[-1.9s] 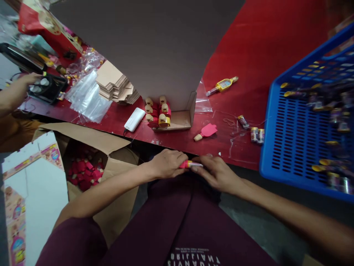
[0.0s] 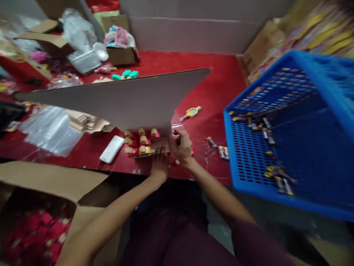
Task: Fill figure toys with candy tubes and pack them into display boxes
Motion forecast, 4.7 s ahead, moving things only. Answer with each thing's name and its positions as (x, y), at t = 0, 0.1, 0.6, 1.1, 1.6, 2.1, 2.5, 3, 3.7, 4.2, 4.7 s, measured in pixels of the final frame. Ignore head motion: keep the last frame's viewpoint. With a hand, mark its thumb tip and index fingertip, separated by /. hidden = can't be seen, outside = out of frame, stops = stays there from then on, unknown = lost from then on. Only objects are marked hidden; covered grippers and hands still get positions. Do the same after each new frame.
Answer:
pink figure toy: (178, 160) (178, 160) (191, 157) (169, 166) (166, 190) (167, 200) (171, 205) (168, 206) (170, 202) (171, 205) (173, 204)
candy tube with yellow cap: hidden hidden hidden (193, 140) (181, 188) (180, 201) (179, 204) (182, 208) (185, 203) stops
left hand: (169, 164)/(168, 152) (175, 164)/(174, 152) (192, 161)/(193, 146) (180, 171)/(177, 158) (177, 200)/(176, 183) (174, 210)/(173, 199) (171, 211)/(174, 195) (180, 225)/(176, 216) (184, 222)/(180, 215) (181, 214)/(176, 206) (181, 214)/(176, 208)
right hand: (175, 134)/(176, 129) (203, 126)/(202, 123) (241, 115)/(238, 114) (193, 140)/(191, 135) (182, 192)/(176, 188) (183, 206)/(176, 200) (174, 200)/(182, 209) (183, 216)/(178, 209) (183, 209)/(181, 204) stops

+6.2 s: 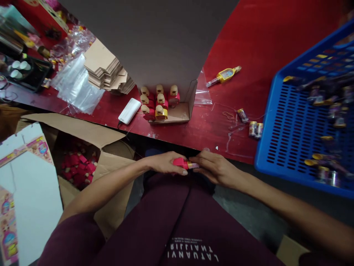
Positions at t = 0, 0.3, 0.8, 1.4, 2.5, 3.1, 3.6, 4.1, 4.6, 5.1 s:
pink figure toy: (179, 163) (181, 167) (180, 165) (182, 167) (172, 176) (173, 178) (177, 180) (181, 174) (177, 161) (184, 129)
candy tube with yellow cap: (193, 166) (195, 166) (193, 166) (196, 168) (190, 171) (191, 171) (195, 175) (193, 175) (187, 161) hidden
left hand: (189, 175)/(182, 170) (186, 174)/(185, 168) (187, 177)/(186, 172) (187, 179)/(189, 173) (187, 179)/(188, 181) (185, 175)/(190, 185) (191, 178)/(194, 186) (190, 184)/(185, 179) (182, 167)/(179, 154) (186, 140)/(183, 133)
right hand: (196, 170)/(187, 162) (192, 170)/(188, 166) (191, 167)/(197, 174) (194, 169)/(194, 174) (189, 172)/(188, 177) (194, 176)/(186, 168) (200, 177)/(189, 171) (195, 178)/(190, 175) (189, 164)/(185, 159) (188, 147)/(185, 146)

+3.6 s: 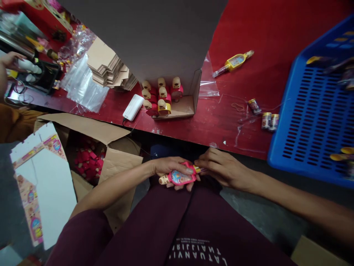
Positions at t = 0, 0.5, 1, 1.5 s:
pink figure toy: (180, 175) (185, 170) (181, 157) (187, 124)
candy tube with yellow cap: (199, 170) (198, 171) (191, 157) hidden
left hand: (194, 174)/(198, 182) (194, 179)/(189, 174) (186, 162)/(183, 149) (189, 135)/(186, 127)
right hand: (204, 172)/(192, 166) (199, 174)/(194, 171) (193, 159)/(189, 154) (191, 142)/(189, 141)

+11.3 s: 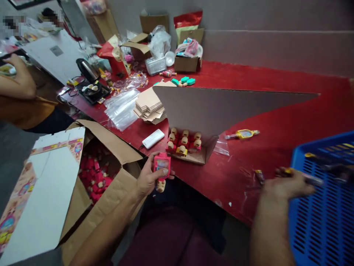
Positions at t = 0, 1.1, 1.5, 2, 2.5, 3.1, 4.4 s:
pink figure toy: (161, 168) (167, 190) (169, 196) (168, 190) (166, 189) (187, 182) (190, 154)
candy tube with yellow cap: (303, 177) (184, 187) (181, 194) (176, 189) (173, 191) hidden hidden
left hand: (169, 169)/(163, 153) (176, 203)/(175, 191) (174, 206)/(173, 195) (168, 196)/(167, 187) (165, 194)/(165, 187) (186, 185)/(191, 175) (183, 150)/(189, 140)
right hand: (282, 153)/(278, 153) (178, 194)/(180, 186) (175, 200)/(176, 192) (173, 193)/(176, 194) (168, 191)/(171, 195) (186, 188)/(186, 179) unknown

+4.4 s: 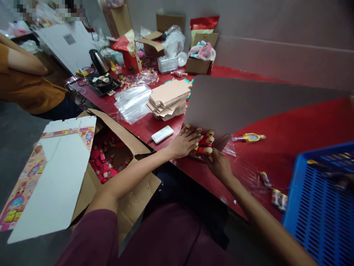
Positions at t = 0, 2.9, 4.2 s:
pink figure toy: (203, 150) (203, 136) (203, 136)
cardboard display box: (209, 120) (199, 107) (200, 109)
teal figure toy: hidden (276, 130) (212, 164)
pair of teal figure toys: hidden (293, 143) (254, 156)
left hand: (197, 145)/(203, 137) (189, 111)/(180, 106) (222, 168)/(217, 161)

